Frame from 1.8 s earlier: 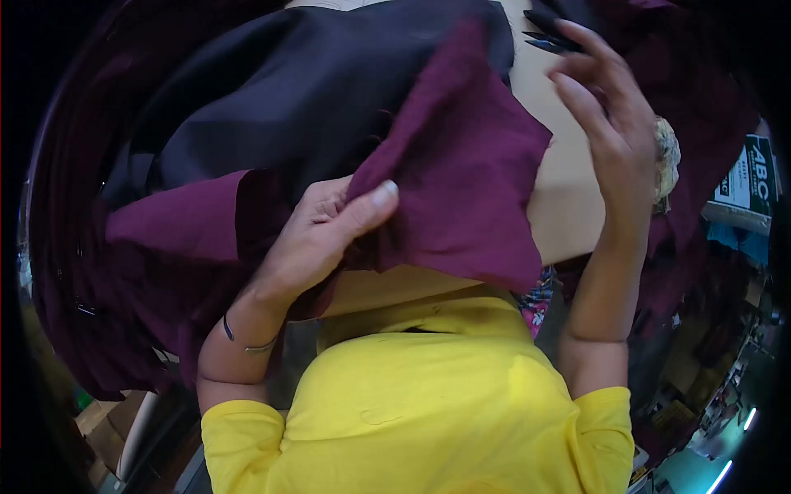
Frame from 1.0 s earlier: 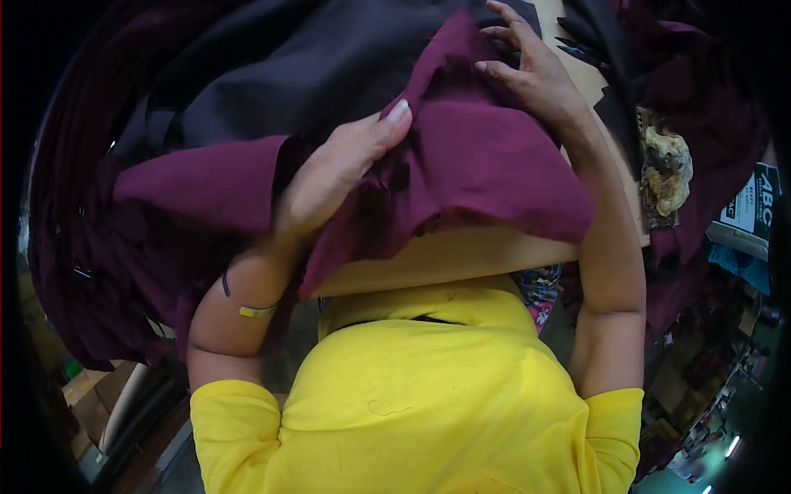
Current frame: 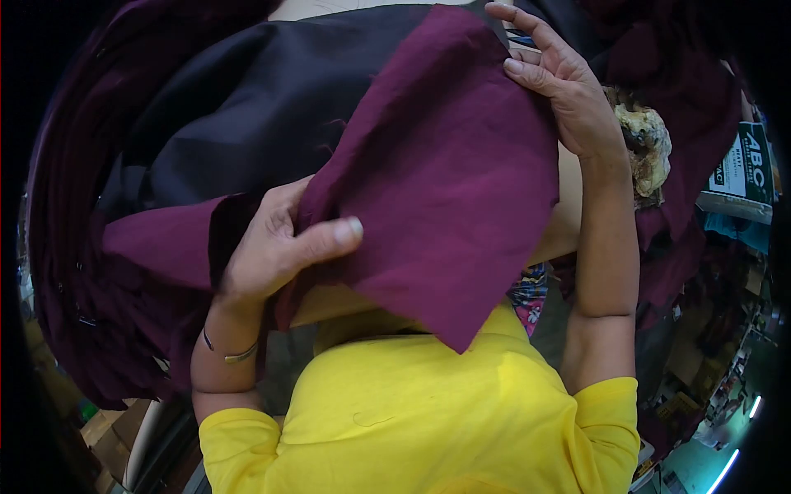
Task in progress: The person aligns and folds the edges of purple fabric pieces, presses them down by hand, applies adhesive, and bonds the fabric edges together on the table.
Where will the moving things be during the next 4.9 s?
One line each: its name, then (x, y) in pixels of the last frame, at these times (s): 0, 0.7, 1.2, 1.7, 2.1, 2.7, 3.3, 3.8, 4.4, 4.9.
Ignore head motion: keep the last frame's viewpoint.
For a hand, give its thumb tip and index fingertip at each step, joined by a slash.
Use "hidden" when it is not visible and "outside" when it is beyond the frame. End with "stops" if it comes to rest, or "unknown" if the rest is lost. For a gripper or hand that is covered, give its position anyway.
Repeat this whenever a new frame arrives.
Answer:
purple fabric piece: (439, 179) (460, 173) (449, 172) (474, 169) (498, 157) (500, 194) (499, 212) (516, 230) (523, 215) (503, 134)
left hand: (355, 226)/(372, 176) (409, 248)/(431, 200) (406, 254)/(428, 218) (409, 190)/(403, 109) (512, 188)/(479, 104) (488, 221)/(492, 176) (479, 182)/(486, 182) (530, 214)/(530, 143) (514, 200)/(523, 166) (402, 201)/(414, 154)
right hand: (499, 60)/(484, 11) (483, 91)/(484, 38) (469, 131)/(472, 59) (542, 74)/(545, 14) (551, 61)/outside (550, 74)/(542, 21) (554, 116)/(540, 31) (556, 131)/(535, 42) (558, 145)/(540, 49) (582, 53)/outside

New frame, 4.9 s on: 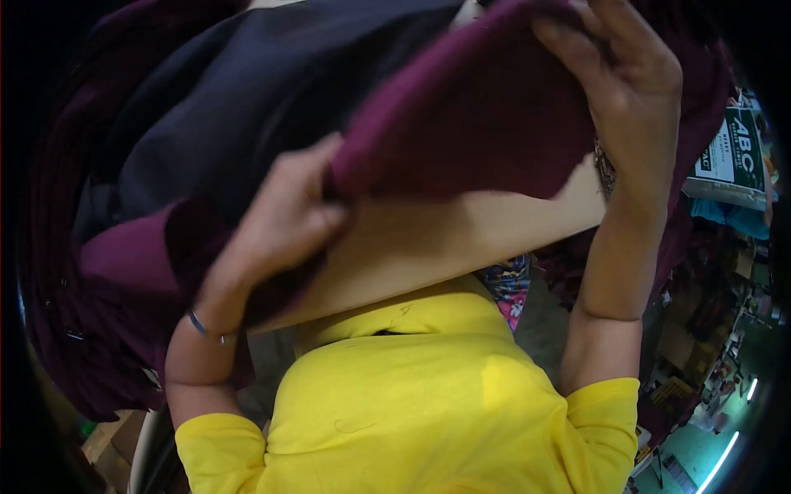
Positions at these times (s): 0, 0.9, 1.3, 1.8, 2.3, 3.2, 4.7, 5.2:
purple fabric piece: (463, 123) (423, 149) (425, 161) (436, 156) (429, 145) (453, 187) (472, 201) (469, 208)
left hand: (366, 200)/(376, 150) (350, 212)/(393, 184) (380, 253)/(418, 217) (389, 183)/(410, 142) (396, 201)/(433, 168) (435, 165)/(448, 155) (441, 169)/(469, 159) (457, 181)/(464, 173)
right hand: (548, 32)/outside (506, 152)/(525, 92) (497, 137)/(508, 82) (503, 137)/(510, 86) (504, 137)/(504, 90) (504, 133)/(498, 77) (495, 127)/(476, 79) (493, 126)/(475, 83)

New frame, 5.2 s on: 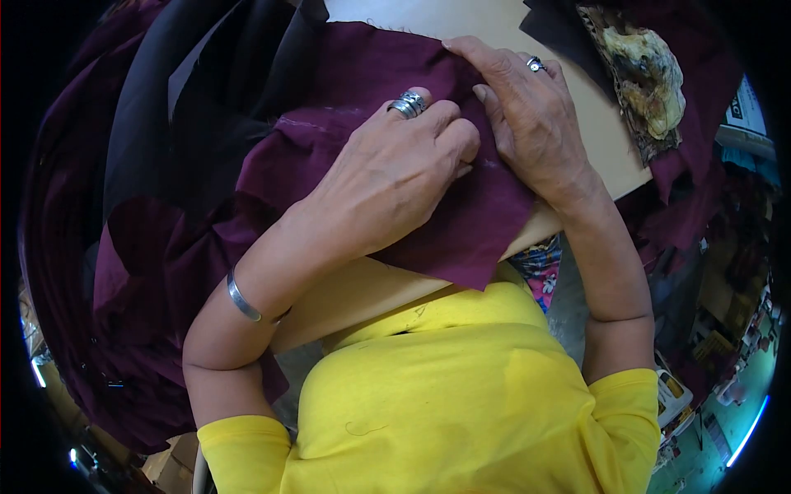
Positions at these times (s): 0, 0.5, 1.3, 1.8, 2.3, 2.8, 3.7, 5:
purple fabric piece: (470, 198) (469, 206) (455, 188) (462, 188) (424, 173) (444, 176) (427, 143) (435, 152)
left hand: (452, 165)/(459, 155) (448, 172)/(469, 167) (425, 157)/(448, 138) (421, 161)/(445, 148) (410, 138)/(425, 125) (403, 152)/(427, 135) (401, 189)/(418, 158) (389, 181)/(431, 138)
right hand: (485, 90)/(445, 41) (484, 93)/(440, 46) (495, 84)/(460, 36) (493, 81)/(463, 38) (500, 85)/(474, 33) (499, 82)/(472, 34) (504, 66)/(483, 1) (464, 67)/outside

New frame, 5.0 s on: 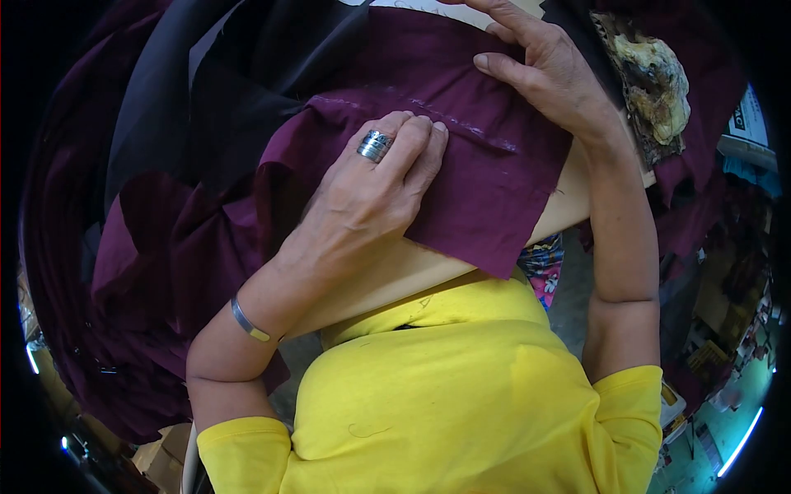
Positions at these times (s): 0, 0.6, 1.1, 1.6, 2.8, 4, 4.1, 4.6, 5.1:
purple fabric piece: (451, 142) (445, 144) (431, 120) (435, 121) (422, 120) (422, 116) (426, 117) (432, 107) (448, 95)
left hand: (403, 169)/(448, 129) (403, 170)/(427, 118) (433, 194)/(469, 156) (430, 199)/(465, 161) (441, 196)/(486, 153) (474, 209)/(499, 158) (463, 209)/(503, 159) (452, 197)/(495, 148) (420, 168)/(460, 125)
right hand: (483, 63)/outside (488, 65)/(452, 9) (501, 82)/(459, 3) (506, 79)/(459, 6) (505, 75)/(458, 13) (524, 92)/(477, 35) (520, 87)/(476, 26) (522, 85)/(477, 33) (503, 184)/(485, 135)

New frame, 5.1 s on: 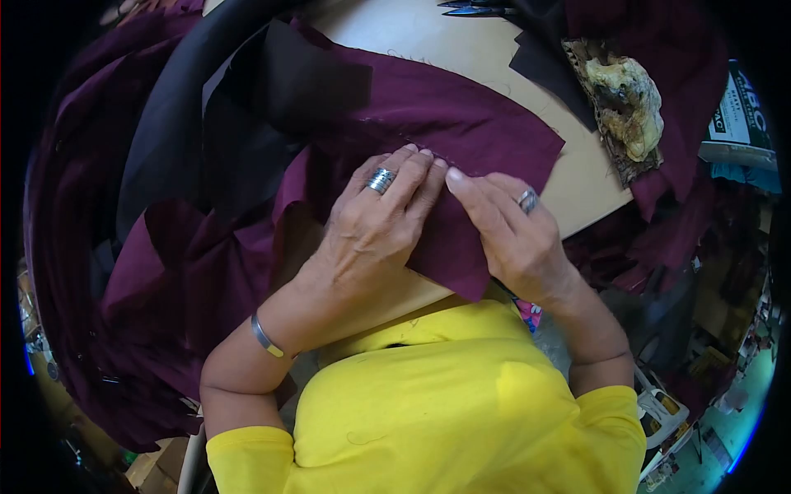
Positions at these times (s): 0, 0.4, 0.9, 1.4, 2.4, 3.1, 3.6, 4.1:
purple fabric piece: (426, 136) (422, 135) (435, 176) (445, 212) (370, 138) (403, 145) (385, 136) (383, 149)
left hand: (403, 202)/(438, 162) (353, 172)/(378, 132) (353, 175)/(353, 125) (354, 270)/(375, 183) (343, 211)/(328, 221) (374, 222)/(370, 191) (292, 183)/(315, 179) (278, 183)/(309, 187)
right hand: (478, 214)/(458, 172) (437, 199)/(397, 153) (530, 254)/(517, 226) (570, 225)/(572, 222) (413, 28)/outside (432, 30)/outside (443, 10)/outside (439, 41)/outside

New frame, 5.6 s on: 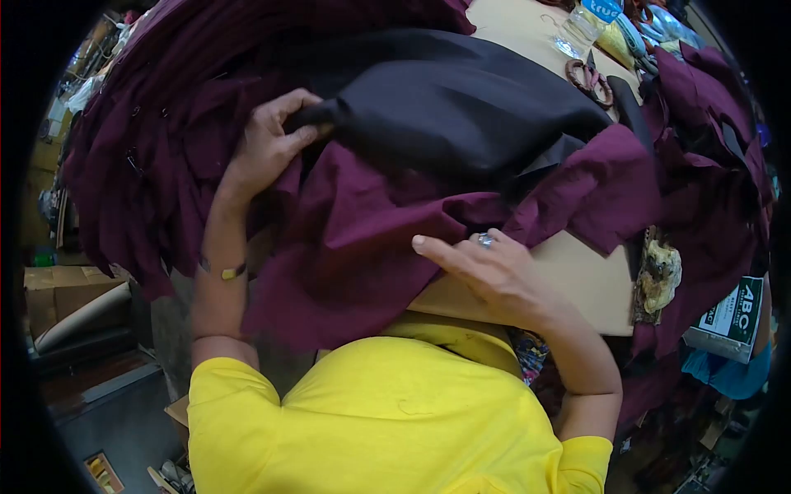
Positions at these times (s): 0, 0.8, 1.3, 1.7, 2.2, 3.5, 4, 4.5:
purple fabric piece: (395, 228) (425, 191) (444, 92) (382, 87) (427, 184) (383, 166) (356, 190) (358, 133)
black fabric piece: (451, 105) (409, 63) stops
left hand: (316, 129)/(323, 113) (336, 215)/(352, 162) (313, 128)/(334, 103) (283, 143)/(290, 141) (349, 225)/(349, 192) (275, 165)/(294, 151) (267, 172)/(297, 154) (203, 239)/(289, 162)
right hand: (453, 283)/(427, 239) (476, 239)/(447, 204) (574, 134)/(573, 92) (575, 143)/(583, 100) (595, 157)/(597, 114) (588, 142)/(591, 99) (491, 162)/(481, 109) (432, 129)/(445, 59)

